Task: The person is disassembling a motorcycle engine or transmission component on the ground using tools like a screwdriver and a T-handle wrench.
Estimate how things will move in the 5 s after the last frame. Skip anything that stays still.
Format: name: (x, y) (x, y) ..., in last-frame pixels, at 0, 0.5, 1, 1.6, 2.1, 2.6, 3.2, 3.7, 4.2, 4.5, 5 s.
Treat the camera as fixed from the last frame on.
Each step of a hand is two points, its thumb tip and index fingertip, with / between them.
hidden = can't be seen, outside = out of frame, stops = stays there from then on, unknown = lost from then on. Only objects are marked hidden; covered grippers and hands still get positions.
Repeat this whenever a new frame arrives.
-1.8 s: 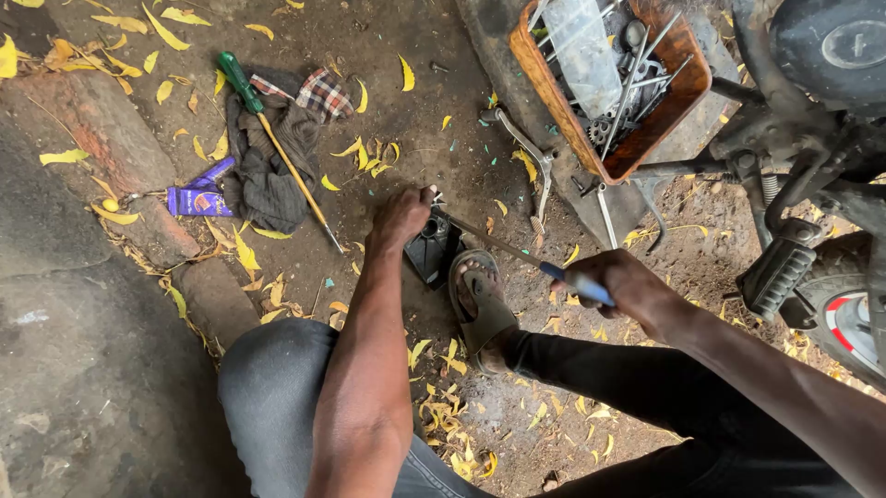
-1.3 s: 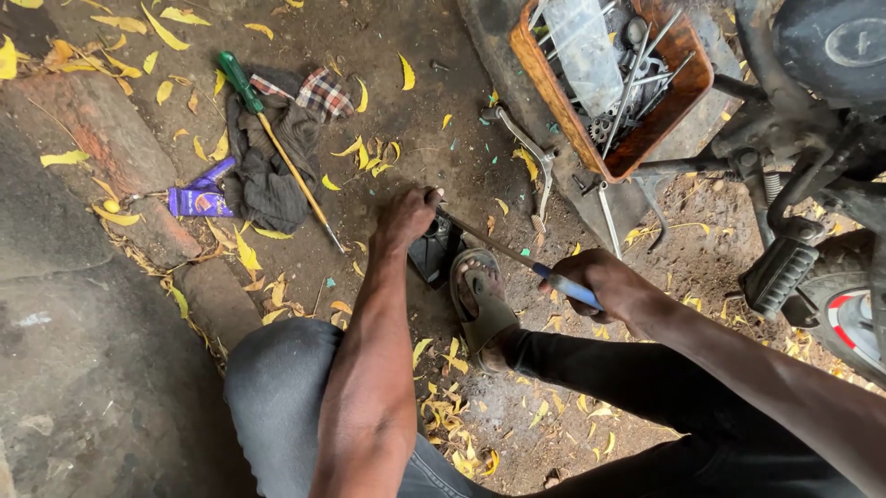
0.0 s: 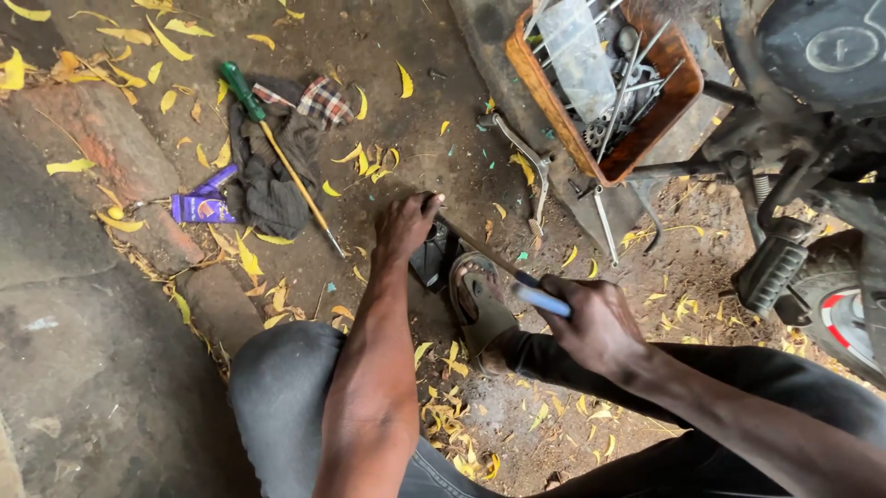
T-handle wrench with blue grip: (518, 274) (529, 282) (523, 280) (523, 276) (523, 279) (520, 295) (509, 290) (507, 288) (508, 285) (500, 293) (514, 284)
black metal engine cover: (433, 252) (438, 251) (430, 253) (430, 253) (415, 259) (415, 259) (415, 259) (433, 254) (427, 256) (430, 253) (433, 246)
left hand: (437, 195)/(435, 201) (442, 203)/(434, 201) (440, 202)/(431, 201) (435, 203)/(427, 207) (502, 223)/(487, 240) (545, 352)/(526, 353) (520, 317)/(508, 337) (426, 204)/(411, 222) (429, 208)/(410, 224) (440, 209)/(415, 232) (453, 192)/(432, 195)
right hand: (555, 299)/(540, 291) (569, 317)/(569, 294) (551, 302)/(537, 269) (537, 294)/(526, 264) (547, 306)/(538, 277) (643, 269)/(650, 217) (580, 271)/(576, 288) (592, 268)/(584, 294) (581, 273)/(576, 279) (561, 275)/(552, 288) (520, 294)/(531, 262)

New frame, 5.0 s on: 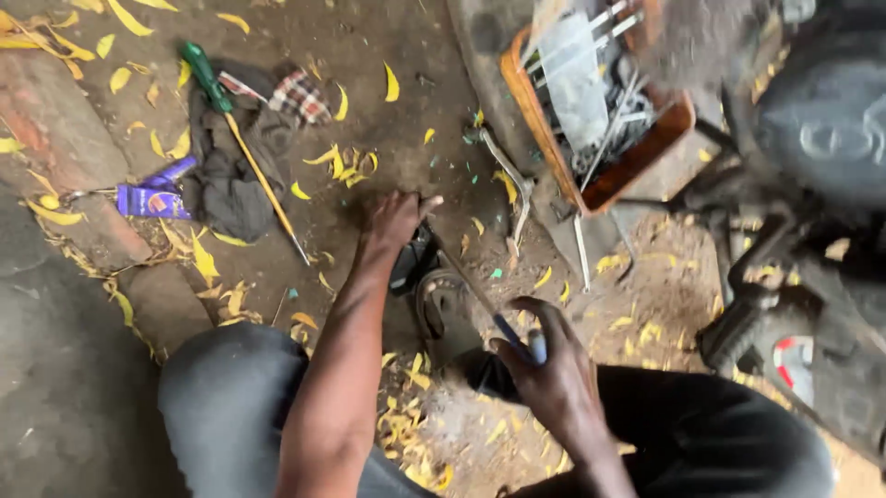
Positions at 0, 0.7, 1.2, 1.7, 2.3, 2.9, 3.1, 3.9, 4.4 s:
T-handle wrench with blue grip: (498, 318) (512, 325) (512, 329) (523, 327) (518, 335) (525, 331) (524, 330) (520, 332) (532, 345)
black metal engine cover: (413, 255) (405, 280) stops
left hand: (439, 200)/(416, 197) (483, 327)/(514, 291) (498, 312)/(522, 296) (516, 306)/(519, 303) (535, 325)/(525, 302) (543, 338)/(535, 304) (539, 328)/(537, 299) (545, 316)/(527, 303) (547, 341)/(536, 326)
right hand: (504, 330)/(518, 297) (564, 383)/(538, 373) (552, 400)/(531, 365) (549, 385)/(575, 345) (610, 429)/(593, 408) (587, 485)/(555, 477) (609, 416)/(609, 382) outside/(542, 494) (641, 452)/(641, 430)

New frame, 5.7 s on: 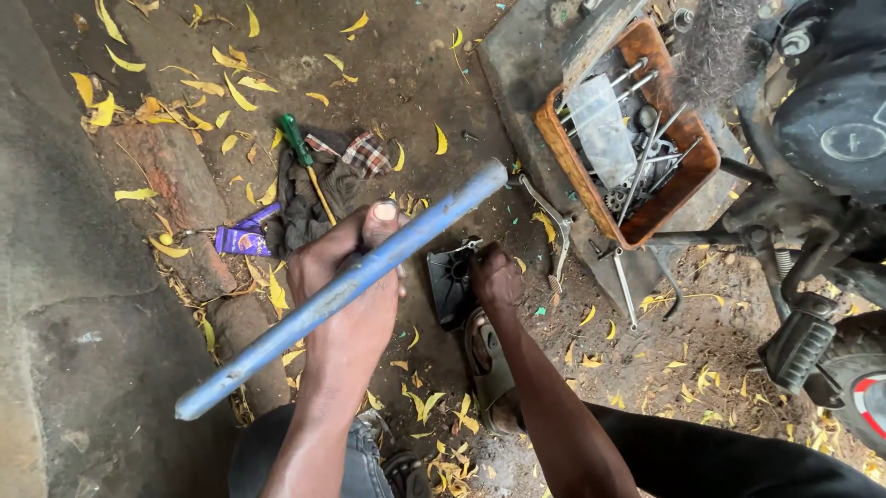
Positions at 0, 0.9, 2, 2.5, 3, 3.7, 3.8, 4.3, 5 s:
T-handle wrench with blue grip: (354, 277) (361, 284) (363, 288) (353, 287) (331, 291) (358, 299) (360, 298) (366, 307) (377, 283)
left hand: (385, 206)/(405, 237) (399, 211)/(412, 236) (408, 214)/(412, 239) (396, 216)/(406, 234) (391, 217)/(412, 230) (397, 220)/(400, 232) (399, 221)/(402, 233) (406, 228)/(405, 237) (434, 208)/(421, 218)
right hand: (467, 252)/(481, 254) (474, 256)/(480, 262) (464, 251)/(486, 261) (510, 256)/(505, 259) (538, 254)/(542, 253) (584, 228)/(583, 222) (585, 227)/(586, 219) (585, 231)/(581, 223) (481, 249)/(473, 240)

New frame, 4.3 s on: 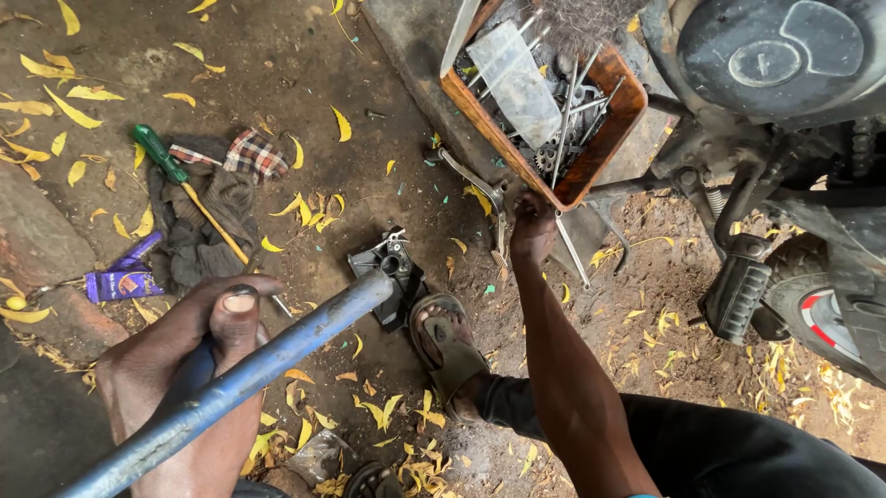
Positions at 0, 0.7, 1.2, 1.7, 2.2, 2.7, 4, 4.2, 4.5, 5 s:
T-handle wrench with blue grip: (208, 394) (219, 361) (221, 354) (341, 281) (487, 264) (448, 293) (458, 298) (476, 286) (473, 288) (467, 290)
black metal engine cover: (392, 279) (392, 279) (392, 279) (392, 279) (392, 279) (397, 277) (414, 272) stops
left hand: (245, 286)/(260, 288) (276, 254)/(279, 260) (279, 249)/(278, 257) (377, 237)/(366, 243) (430, 270)/(457, 238) (380, 251)/(363, 213) (373, 240)/(367, 230) stops
right hand: (527, 204)/(520, 196) (418, 243)/(409, 235) (418, 241)/(417, 231) (512, 218)/(503, 213) (519, 294)/(509, 264) (521, 310)/(519, 300) (516, 325)/(460, 322) (531, 319)/(515, 293) (560, 323)/(497, 294) (554, 323)/(485, 296)

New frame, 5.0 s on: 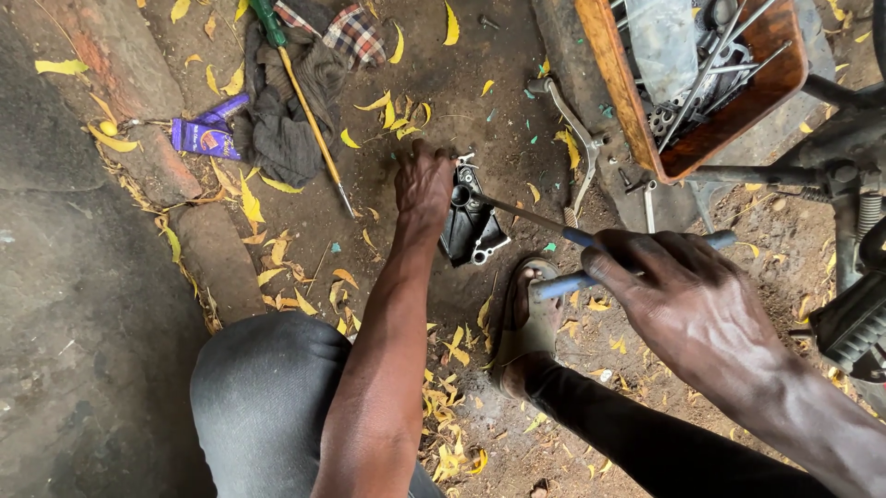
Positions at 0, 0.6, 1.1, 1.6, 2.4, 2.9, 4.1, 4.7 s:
T-handle wrench with blue grip: (568, 234) (567, 234) (568, 221) (578, 238) (518, 368) (488, 363) (483, 410) (481, 379)
black metal engine cover: (468, 217) (469, 216) (469, 212) (463, 211) (422, 113) (446, 150) (425, 128) (432, 125)
left hand: (438, 171)/(436, 164) (435, 173)/(436, 164) (446, 165)/(437, 161) (454, 170)/(452, 153) (365, 76)/(398, 53) (389, 127)/(436, 101) (363, 100)/(401, 73) (374, 90)/(407, 65)
right hand: (654, 289)/(590, 243) (643, 289)/(587, 248) (718, 234)/(655, 196) (663, 266)/(633, 229) (553, 475)/(539, 473) (498, 481)/(491, 467) outside/(459, 471) outside/(471, 478)

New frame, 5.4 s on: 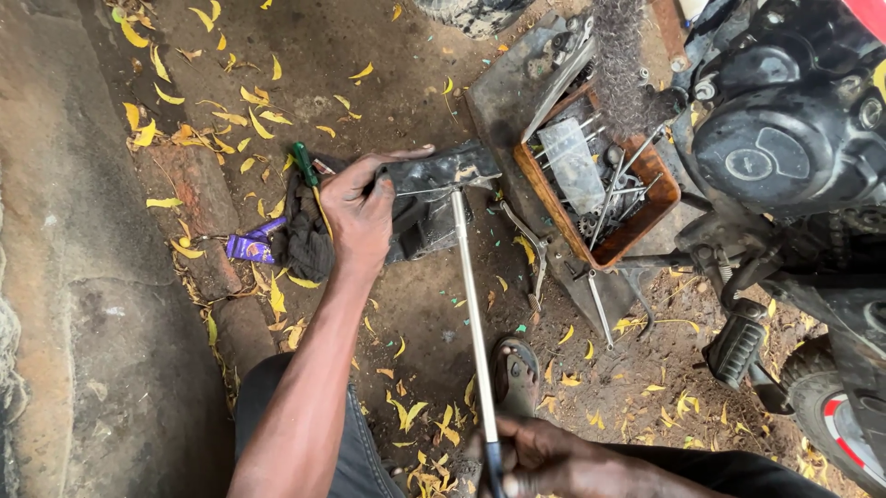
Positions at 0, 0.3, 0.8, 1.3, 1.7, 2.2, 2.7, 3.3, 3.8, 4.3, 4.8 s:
T-handle wrench with blue grip: (483, 380) (485, 379) (496, 375) (500, 369) (496, 373) (497, 366) (497, 368) (517, 331) (440, 314) (425, 306) (425, 306)
black metal engine cover: (426, 195) (427, 191) (424, 188) (424, 186) (422, 188) (418, 182) (417, 185) (379, 166) (317, 185) (342, 196) (372, 174)
left hand: (399, 167)/(413, 162) (400, 165)/(414, 157) (391, 164)/(405, 156) (393, 162)/(407, 155) (391, 166)/(405, 152) (391, 160)/(401, 150) (386, 158)/(398, 148) (321, 136)/(335, 148) (234, 164)/(262, 183) (269, 173)/(288, 193) (301, 150)/(319, 184)
right hand: (506, 494)/(479, 463) (507, 488)/(485, 467) (511, 487)/(499, 463) (515, 486)/(509, 458) (520, 488)/(501, 463) (521, 489)/(508, 465) (515, 489)/(504, 459) (505, 366)/(508, 369) (434, 329)/(443, 323) (423, 232)/(429, 217) (413, 219)/(421, 198)

